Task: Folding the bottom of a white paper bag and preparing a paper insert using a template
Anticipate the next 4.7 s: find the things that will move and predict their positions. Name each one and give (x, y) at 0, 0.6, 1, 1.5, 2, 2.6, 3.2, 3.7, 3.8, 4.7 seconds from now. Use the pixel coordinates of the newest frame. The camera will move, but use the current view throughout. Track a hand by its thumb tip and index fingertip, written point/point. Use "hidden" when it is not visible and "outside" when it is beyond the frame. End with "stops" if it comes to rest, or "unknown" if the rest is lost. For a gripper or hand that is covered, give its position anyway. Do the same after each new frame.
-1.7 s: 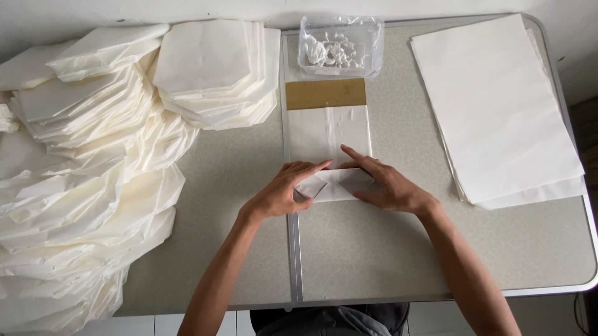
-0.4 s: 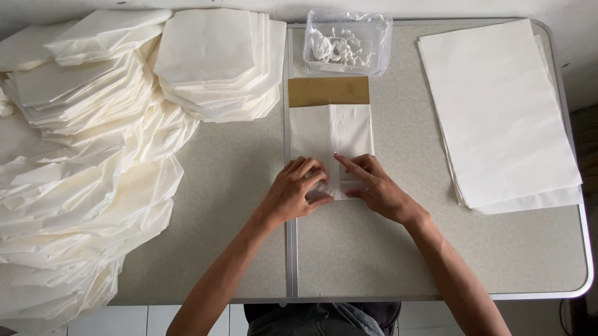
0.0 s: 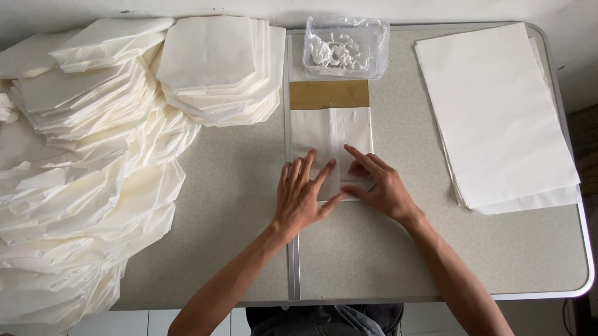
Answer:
white paper bag: (332, 152) (332, 153) (333, 152) (334, 154) (349, 167) (353, 144) (375, 142) (431, 130) (472, 116) (331, 142)
yellow-brown cardboard template: (329, 95) (329, 95) (329, 95) (323, 96) (294, 134) (284, 142) (291, 143) (309, 136) (309, 132) (376, 171)
left hand: (344, 197)/(333, 162) (347, 208)/(341, 161) (341, 200)/(353, 188) (343, 203)/(354, 190) (297, 152)/(274, 132) (294, 150)/(286, 150) (278, 148)/(276, 147) (273, 146)/(268, 153) (270, 144)/(264, 145) (337, 194)/(345, 175)
right hand: (343, 192)/(348, 147) (365, 176)/(372, 132) (375, 163)/(380, 128) (369, 176)/(416, 125) (392, 164)/(419, 113) (407, 145)/(452, 118) (429, 143)/(473, 126) (493, 129)/(552, 121) (541, 140)/(597, 142) (363, 167)/(366, 136)

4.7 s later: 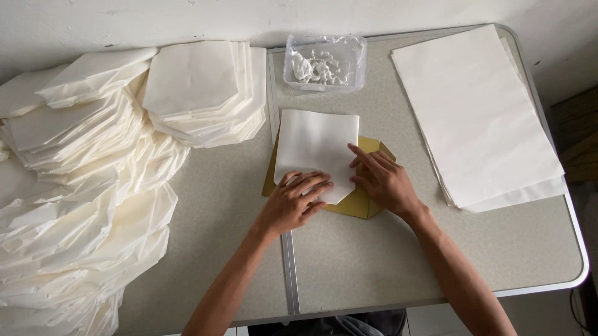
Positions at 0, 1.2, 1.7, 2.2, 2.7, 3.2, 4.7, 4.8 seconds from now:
white paper bag: (317, 154) (309, 157) (306, 157) (307, 157) (308, 156) (309, 157) (302, 163) (302, 162)
yellow-brown cardboard template: (363, 179) (350, 186) (354, 157) (337, 158) stops
left hand: (327, 204)/(333, 186) (319, 199)/(325, 197) (321, 199)/(327, 195) (326, 201)/(332, 198) stops
right hand: (350, 176)/(350, 146) (344, 203)/(344, 146) (334, 197)/(345, 148) (339, 198)/(334, 158) (344, 192)/(342, 148) (338, 193)/(345, 146) (338, 185)/(340, 142) (340, 181)/(344, 141)

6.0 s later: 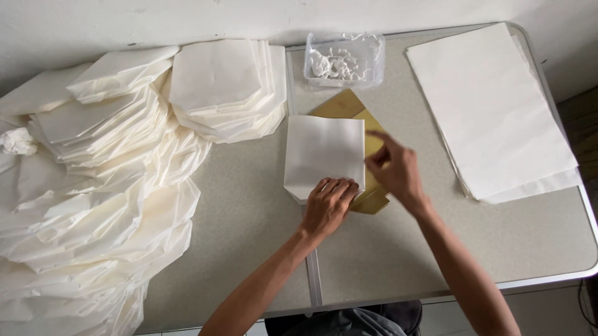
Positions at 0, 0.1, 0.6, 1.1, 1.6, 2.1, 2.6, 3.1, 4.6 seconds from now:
white paper bag: (325, 159) (325, 159) (325, 158) (326, 159) (325, 158) (329, 150) (325, 147) (320, 143) (321, 141)
left hand: (351, 191)/(355, 189) (351, 192)/(355, 189) (348, 195)/(356, 188) (348, 195)/(354, 191) (349, 194)/(351, 190) (347, 190)/(358, 175) (335, 186)/(333, 171) (350, 176)/(350, 167) (348, 178)/(350, 164)
right hand: (367, 165)/(367, 132) (366, 187)/(363, 154) (365, 167)/(362, 143) (368, 127)/(366, 111) (366, 136)/(366, 107) (365, 149)/(365, 124) (371, 155)/(373, 129) (369, 173)/(362, 139) (368, 177)/(362, 137)

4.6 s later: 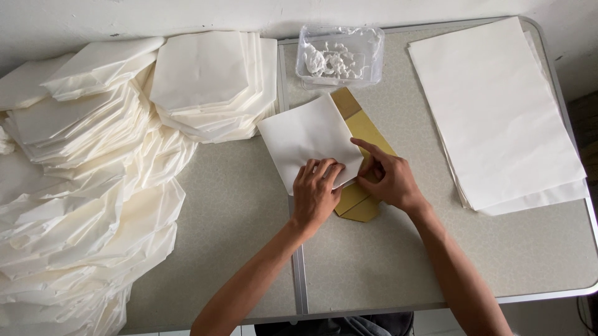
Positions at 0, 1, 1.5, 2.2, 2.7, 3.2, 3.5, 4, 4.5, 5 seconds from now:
left hand: (339, 182)/(342, 169) (331, 177)/(336, 170) (337, 176)/(343, 167) (338, 191)/(341, 168) (334, 198)/(342, 169) (334, 203)/(340, 168) (340, 199)/(342, 166) (330, 189)/(342, 165) (336, 193)/(344, 165) (334, 188)/(344, 163)
right hand: (359, 183)/(355, 141) (343, 181)/(356, 130) (359, 179)/(365, 131) (349, 187)/(354, 137) (367, 175)/(376, 121) (346, 192)/(358, 132) (357, 183)/(368, 125) (338, 207)/(363, 134) (342, 182)/(373, 124) (337, 204)/(364, 134)

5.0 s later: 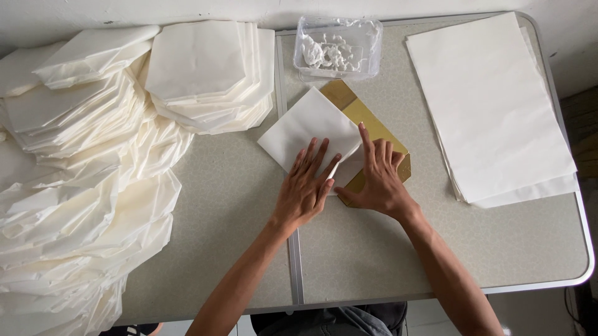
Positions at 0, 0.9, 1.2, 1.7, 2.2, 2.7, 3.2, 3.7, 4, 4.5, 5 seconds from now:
white paper bag: (312, 139) (315, 140) (315, 140) (315, 140) (314, 140) (314, 140) (324, 133) (326, 132) (327, 132) (338, 126) (335, 129)
left hand: (331, 180)/(341, 156) (333, 181)/(342, 156) (349, 196)/(341, 158) (330, 190)/(340, 158) (330, 189)/(339, 157) (330, 186)/(333, 156) (332, 193)/(340, 168) (339, 203)/(345, 163) (339, 203)/(342, 160) (341, 195)/(346, 175) (339, 189)/(342, 180)
right hand: (334, 196)/(361, 126) (336, 177)/(368, 116) (348, 174)/(372, 115) (363, 164)/(374, 117) (376, 154)/(382, 119) (371, 162)/(374, 121) (366, 162)/(366, 122) (335, 189)/(352, 126) (338, 190)/(357, 127) (348, 181)/(368, 119) (352, 180)/(375, 117)

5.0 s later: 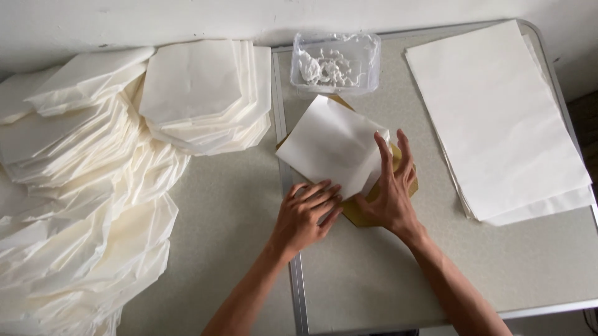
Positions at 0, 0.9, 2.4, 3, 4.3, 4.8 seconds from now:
white paper bag: (335, 147) (327, 149) (366, 164) (368, 169) (369, 168) (360, 170)
left hand: (341, 209)/(344, 199) (328, 194)/(327, 200) (320, 187)/(317, 174) (327, 195)/(314, 157) (328, 195)/(333, 174) (320, 198)/(318, 186)
right hand: (355, 199)/(376, 134) (381, 171)/(378, 138) (366, 179)/(362, 149) (321, 182)/(339, 114) (349, 108)/(397, 40) (391, 175)/(418, 114)

